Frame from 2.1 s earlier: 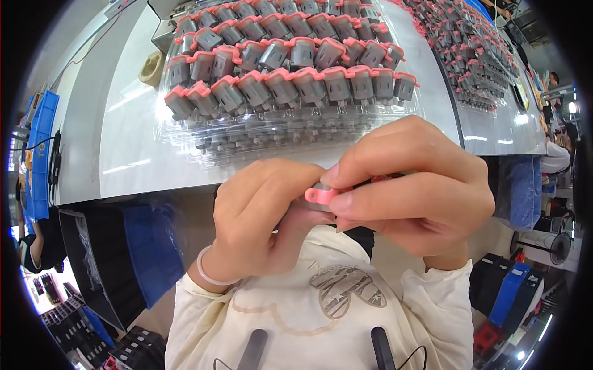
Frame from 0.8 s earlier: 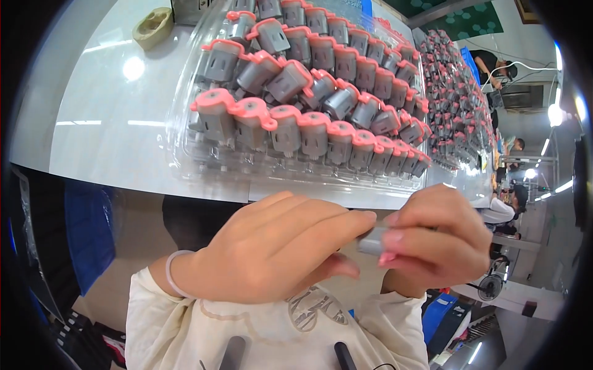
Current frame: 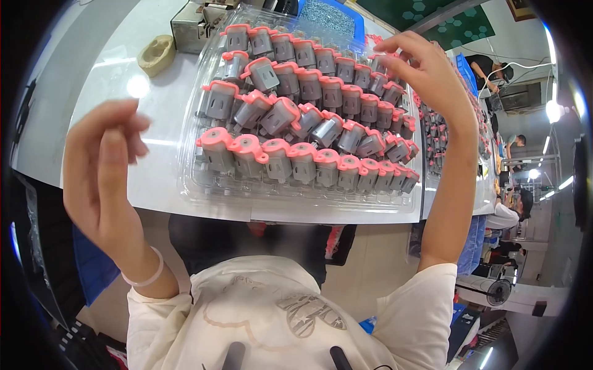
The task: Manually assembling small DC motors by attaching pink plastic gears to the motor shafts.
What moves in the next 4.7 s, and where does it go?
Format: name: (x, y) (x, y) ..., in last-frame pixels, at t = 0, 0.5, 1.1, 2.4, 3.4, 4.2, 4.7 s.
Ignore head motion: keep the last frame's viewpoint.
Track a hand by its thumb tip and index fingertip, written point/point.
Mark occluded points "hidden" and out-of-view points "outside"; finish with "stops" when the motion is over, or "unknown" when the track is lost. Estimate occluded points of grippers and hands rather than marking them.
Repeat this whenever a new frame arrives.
clear plastic tray of pink-capped motors: (312, 113) (308, 115) (321, 112) (418, 227) (408, 202) (425, 214) (425, 214)
small silver DC motor: (379, 63) (373, 65) (392, 64) (439, 191) (441, 177) (441, 177) hidden
pink plastic cap: (380, 55) (375, 57) (393, 54) (440, 186) (444, 173) (444, 173) hidden
small silver DC motor: hidden hidden hidden (380, 165) (380, 165) (395, 225) hidden
left hand: (110, 135)/(129, 108) (203, 55)/(192, 81) (222, 40)/(210, 56) (406, 212)/(396, 218) (373, 318)/(392, 284) (418, 250)/(439, 238) (381, 328)/(391, 324)
right hand: (388, 59)/(387, 50) (413, 134)/(402, 149) (424, 123)/(421, 137) (451, 222)/(449, 230) (448, 210)/(445, 217) (472, 203)/(468, 201) (435, 129)/(433, 124)

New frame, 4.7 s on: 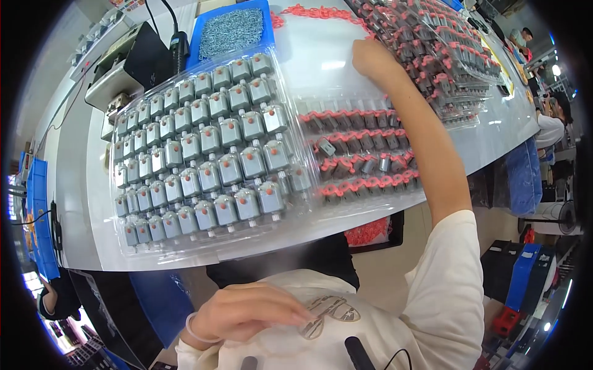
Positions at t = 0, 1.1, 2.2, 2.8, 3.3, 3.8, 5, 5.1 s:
small silver DC motor: hidden (292, 297) (310, 290) (315, 284) (389, 94) (392, 101) stops
pink plastic cap: hidden (360, 208) (322, 292) (328, 285) (394, 90) (392, 95) stops
small silver DC motor: (271, 198) (271, 198) (271, 198) (271, 198) (271, 198) (271, 198) (310, 297) (312, 297)
left hand: (288, 321)/(295, 317) (292, 318)/(291, 287) (304, 304)/(308, 281) (315, 300)/(305, 260) (212, 265)/(207, 244) (281, 218)/(260, 181) (313, 321)/(321, 287) (312, 320)/(323, 289)
right hand: (364, 54)/(362, 52) (361, 219)/(349, 209) (314, 310)/(313, 287) (320, 309)/(325, 275) (388, 94)/(386, 86) (394, 84)/(387, 75) (375, 61)/(369, 52) (374, 61)/(368, 51)

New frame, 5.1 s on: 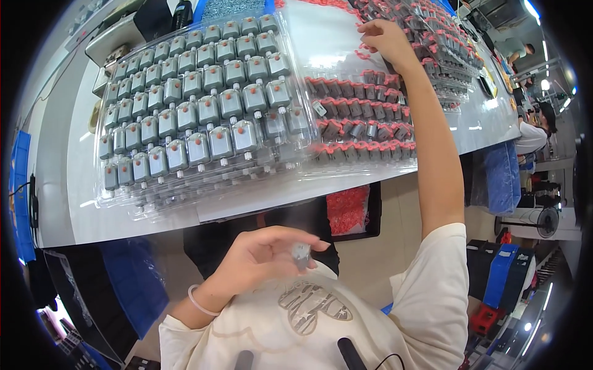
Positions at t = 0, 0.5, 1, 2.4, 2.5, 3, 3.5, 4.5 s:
small silver DC motor: (300, 254) (306, 238) (301, 237) (307, 250) (338, 234) (359, 67) (355, 71) (354, 77)
pink plastic cap: (362, 29) (317, 226) (312, 231) (324, 254) (357, 242) (356, 63) (351, 67) (351, 70)
small silver DC motor: (245, 136) (245, 136) (245, 136) (245, 136) (245, 136) (245, 142) (248, 148) (273, 240)
left hand: (304, 275)/(313, 242) (300, 251)/(304, 219) (300, 248)/(298, 218) (309, 267)/(292, 231) (302, 266)/(287, 228) (276, 168)/(241, 122) (265, 165)/(238, 127) (271, 245)/(273, 227)
right hand: (365, 40)/(360, 31) (332, 229)/(315, 208) (319, 239)/(310, 228) (318, 266)/(313, 230) (343, 246)/(338, 210) (360, 65)/(363, 59) (352, 72)/(354, 68) (356, 70)/(360, 68)

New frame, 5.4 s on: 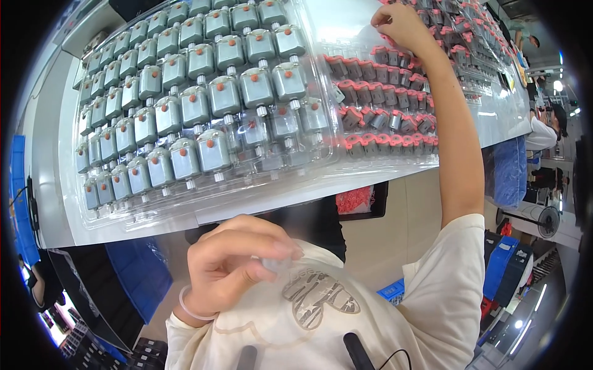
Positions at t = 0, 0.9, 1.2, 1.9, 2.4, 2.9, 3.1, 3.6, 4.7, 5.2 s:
small silver DC motor: (276, 263) (288, 250) (301, 251) (305, 264) (302, 255) (370, 46) (365, 53) stops
pink plastic cap: (378, 25) (336, 226) (321, 251) (318, 269) (319, 258) (370, 37) (362, 46) stops
small silver DC motor: (214, 151) (214, 151) (214, 151) (214, 151) (214, 151) (214, 151) (214, 151) (204, 155) (181, 233) (307, 245)
pink plastic cap: hidden hidden hidden hidden hidden hidden hidden hidden (400, 40) (352, 237)
left hand: (281, 278)/(279, 246) (286, 264)/(288, 234) (307, 268)/(302, 233) (316, 269)/(285, 264) (311, 272)/(271, 244) (182, 180)/(169, 134) (227, 163)/(198, 115) (217, 169)/(188, 118) (203, 294)/(150, 221) (301, 268)/(312, 223)
right hand: (379, 28)/(376, 21) (353, 219)/(354, 199) (326, 262)/(331, 244) (313, 281)/(322, 261) (309, 285)/(316, 242) (377, 45)/(377, 37) (363, 48)/(368, 43) (383, 6)/outside (399, 19)/(386, 3) (353, 248)/(364, 185)

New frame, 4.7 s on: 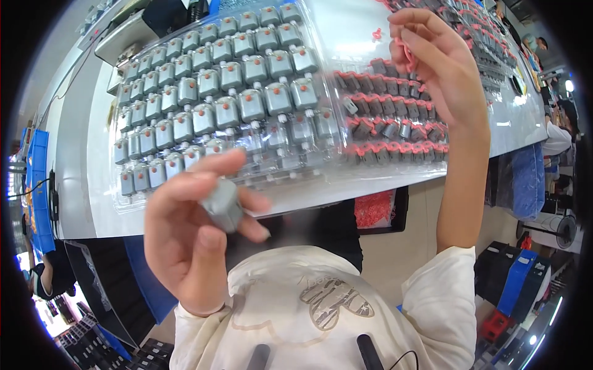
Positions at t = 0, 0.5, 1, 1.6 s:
small silver DC motor: (222, 203) (328, 233) (331, 234) (320, 238)
pink plastic cap: (407, 54) (368, 219) (345, 236) (326, 242)
left hand: (237, 250)/(200, 186) (322, 250)/(333, 213) (321, 241)/(332, 217) (320, 249)/(324, 219)
right hand: (404, 35)/(393, 22) (369, 230)/(377, 173) (345, 244)/(352, 232) (326, 260)/(334, 236)

